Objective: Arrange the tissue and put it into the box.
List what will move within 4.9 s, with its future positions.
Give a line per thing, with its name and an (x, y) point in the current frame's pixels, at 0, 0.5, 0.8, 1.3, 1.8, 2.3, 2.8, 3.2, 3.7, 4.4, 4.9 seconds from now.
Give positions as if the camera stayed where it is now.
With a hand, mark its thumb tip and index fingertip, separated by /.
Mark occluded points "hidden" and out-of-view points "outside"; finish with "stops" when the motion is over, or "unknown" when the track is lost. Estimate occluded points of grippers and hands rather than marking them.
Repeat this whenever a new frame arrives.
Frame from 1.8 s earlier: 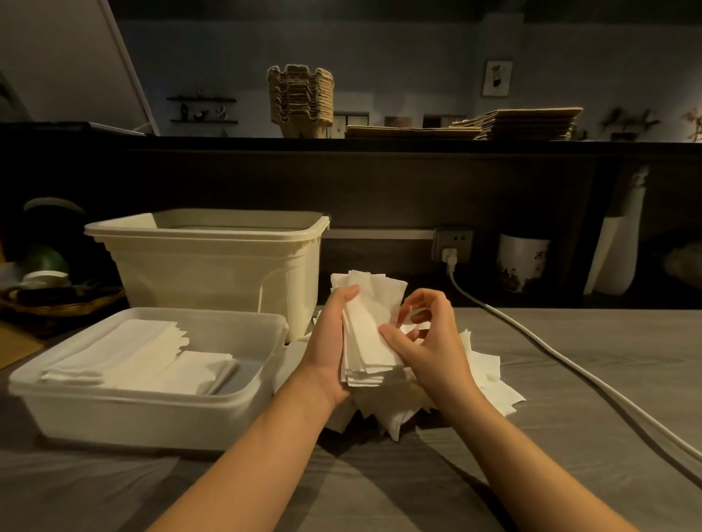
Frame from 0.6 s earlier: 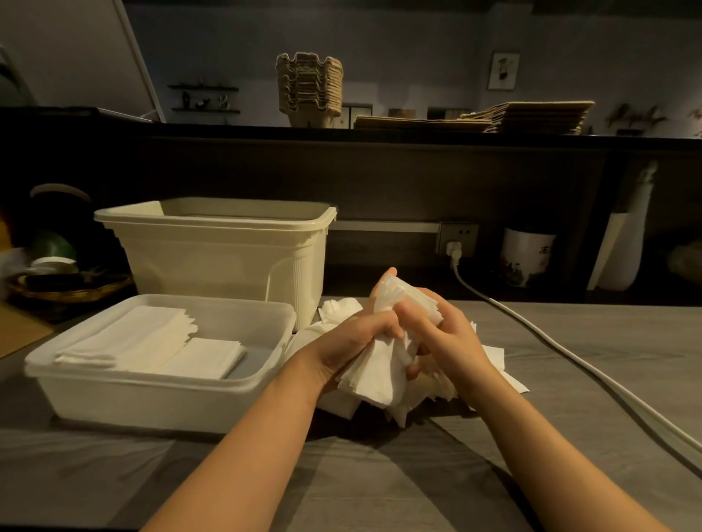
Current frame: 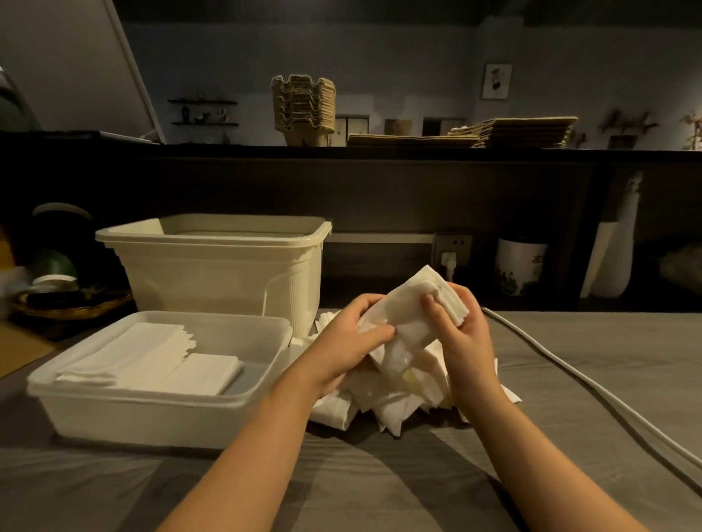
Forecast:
stack of folded white tissues: (408, 316) (373, 328) (385, 377) (390, 423) (386, 426) (374, 425) (365, 428) (369, 431) (376, 416) (377, 426) (382, 430)
left hand: (395, 324)/(398, 298) (359, 312)/(357, 298) (369, 360)/(366, 339) (392, 430)/(377, 364) (357, 391)/(363, 385) (383, 424)/(366, 370) (374, 422)/(355, 356) (371, 431)/(355, 358) (357, 421)/(347, 351) (366, 438)/(355, 381) (366, 411)/(358, 371)
right hand: (424, 295)/(427, 284) (385, 322)/(392, 283) (402, 371)/(400, 332) (392, 431)/(392, 368) (396, 429)/(396, 378) (394, 427)/(398, 385) (395, 435)/(412, 435) (393, 440)/(394, 409) (409, 424)/(401, 405) (401, 421)/(398, 419) (399, 428)/(394, 378)

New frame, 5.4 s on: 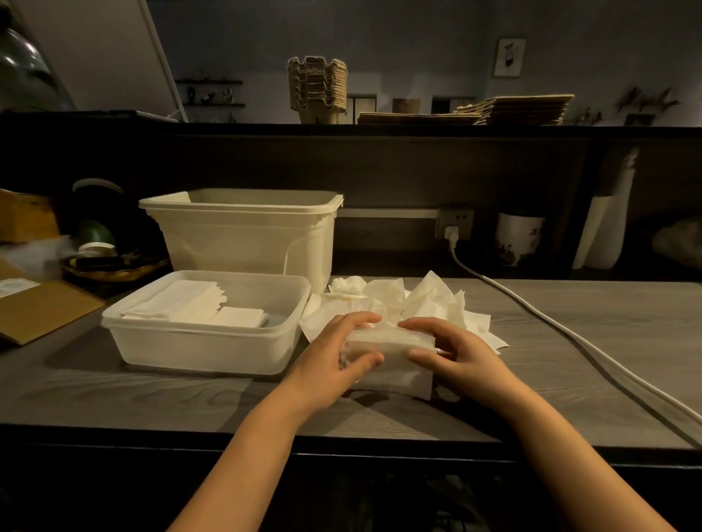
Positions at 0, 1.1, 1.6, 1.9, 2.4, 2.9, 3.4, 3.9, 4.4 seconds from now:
stack of folded white tissues: (391, 361) (385, 347) (317, 260) (234, 267) (215, 297) (217, 309) (233, 315) (244, 309) (234, 303)
left hand: (384, 349)/(386, 315) (377, 347)/(373, 319) (312, 278)/(313, 239) (234, 280)/(226, 257) (203, 297)/(204, 285) (227, 289)/(239, 288) (246, 314)/(245, 298) (247, 321)/(269, 291) (277, 294)/(281, 285)
right hand: (406, 351)/(398, 322) (412, 352)/(411, 340) (352, 265)/(351, 264) (279, 267)/(281, 268) (252, 299)/(257, 294) (251, 312)/(254, 306) (254, 307)/(252, 299) (273, 294)/(271, 297) (272, 274)/(273, 271)

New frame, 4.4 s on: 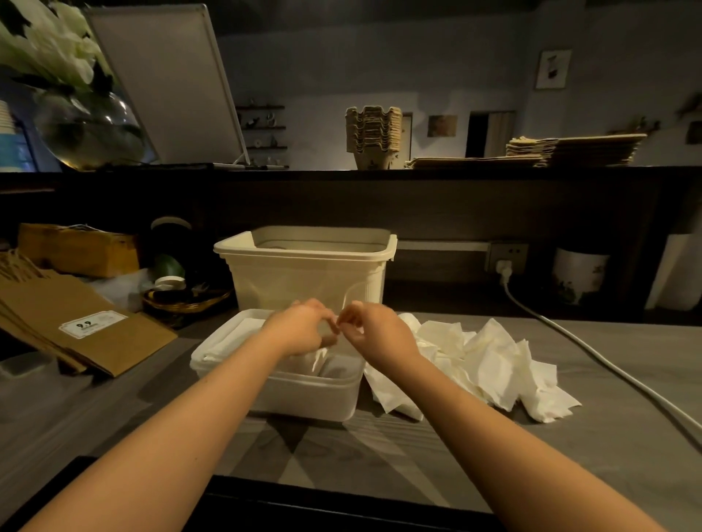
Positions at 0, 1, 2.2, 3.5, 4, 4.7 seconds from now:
bunch of loose white tissues: (445, 353) (469, 356) (455, 327) (461, 337) (468, 334) (473, 322)
single creased white tissue: hidden hidden (453, 402) (467, 434) stops
left hand: (339, 340)/(342, 330) (431, 299)/(435, 296) (415, 288)/(413, 271) (441, 331)/(439, 312) (443, 335)/(444, 318) (420, 315)/(419, 306)
right hand: (336, 322)/(336, 317) (432, 415)/(405, 358) (472, 311)/(457, 311) (477, 312)/(473, 308) (486, 311)/(479, 306) (532, 292)/(518, 291)

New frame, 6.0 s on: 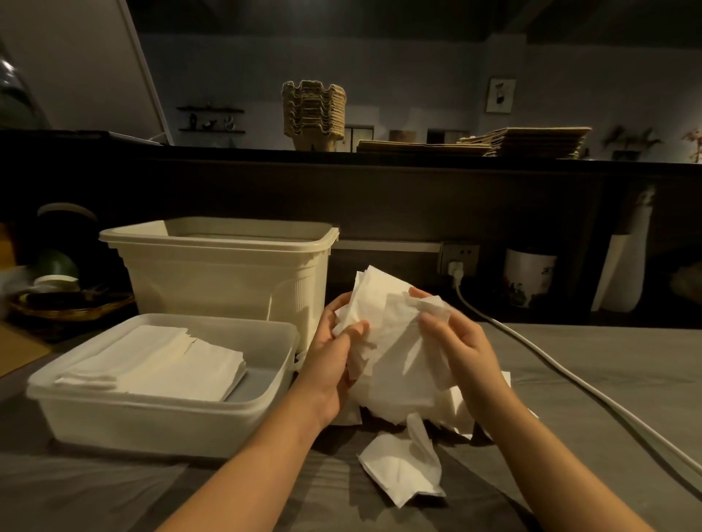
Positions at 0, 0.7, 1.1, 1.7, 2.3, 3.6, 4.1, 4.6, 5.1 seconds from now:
bunch of loose white tissues: (397, 335) (420, 332) (418, 346) (418, 333) (438, 319) (383, 352) (389, 349) (399, 341) (413, 322)
left hand: (367, 318)/(357, 290) (398, 337)/(405, 307) (409, 349)/(425, 320) (399, 333)/(397, 310) (361, 313)/(336, 278) (358, 326)/(340, 283) (365, 318)/(354, 283) (380, 319)/(367, 287) (369, 313)/(377, 307)
right hand: (413, 309)/(411, 294) (443, 303)/(427, 300) (429, 312)/(415, 316) (445, 313)/(444, 303) (485, 289)/(453, 296) (381, 357)/(369, 335) (380, 351)/(376, 337) (408, 318)/(412, 300) (438, 306)/(433, 294)

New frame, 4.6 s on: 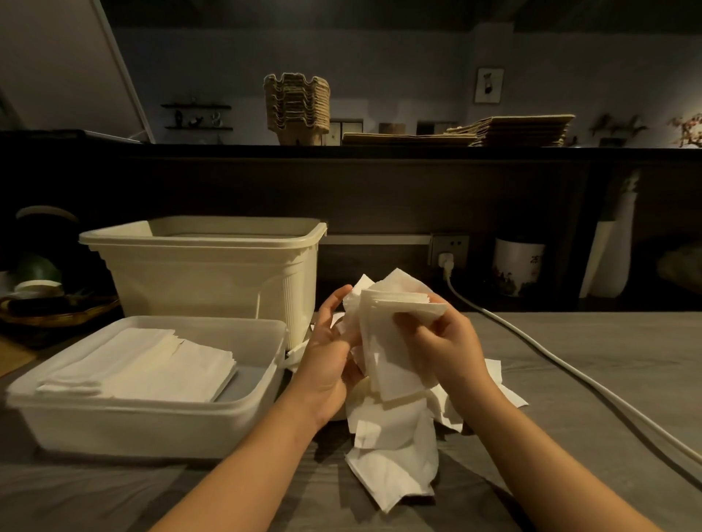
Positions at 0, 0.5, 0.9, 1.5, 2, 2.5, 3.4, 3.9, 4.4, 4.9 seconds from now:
bunch of loose white tissues: (388, 335) (402, 314) (401, 320) (406, 319) (426, 304) (407, 328) (378, 341) (380, 339) (392, 325) (385, 338)
left hand: (369, 313)/(355, 281) (357, 307)/(366, 301) (365, 311)/(363, 302) (384, 331)/(364, 295) (375, 327)/(354, 297) (365, 317)/(355, 298) (343, 298)/(344, 280) (339, 296)/(342, 279) (363, 332)/(347, 286) (358, 324)/(342, 285)
right hand: (396, 311)/(399, 293) (426, 298)/(421, 286) (421, 301)/(414, 290) (428, 299)/(419, 285) (475, 277)/(451, 272) (438, 288)/(396, 270) (382, 321)/(391, 297) (385, 318)/(389, 307) (410, 310)/(405, 303) (394, 321)/(384, 322)

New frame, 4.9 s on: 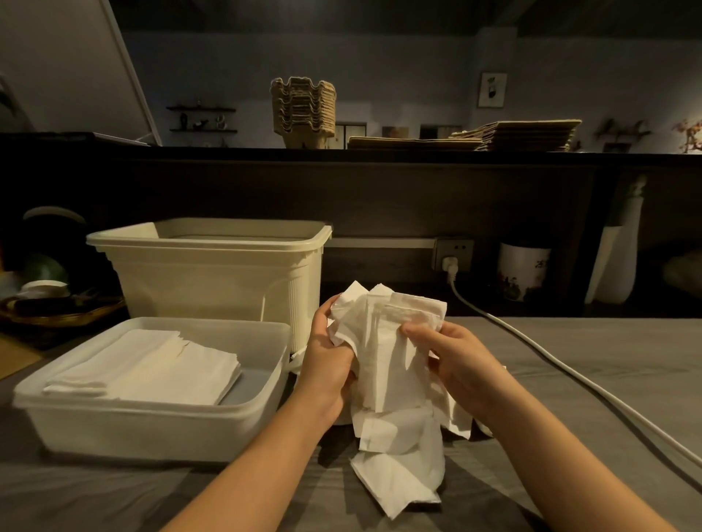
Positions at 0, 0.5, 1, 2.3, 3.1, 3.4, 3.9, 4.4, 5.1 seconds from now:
bunch of loose white tissues: (391, 342) (409, 315) (400, 347) (397, 341) (402, 343) (404, 337) (396, 323) (400, 324) (393, 331)
left hand: (363, 328)/(348, 289) (365, 322)/(348, 295) (367, 319)/(384, 312) (362, 324)/(376, 310) (365, 312)/(374, 309) (363, 319)/(378, 308) (367, 303)/(341, 266) (351, 309)/(335, 292) (341, 307)/(335, 307)
right hand: (400, 326)/(390, 326) (432, 300)/(424, 289) (404, 322)/(395, 315) (406, 317)/(402, 317) (407, 319)/(403, 315) (410, 317)/(414, 297) (435, 313)/(415, 303) (422, 318)/(408, 321) (377, 337)/(386, 319)

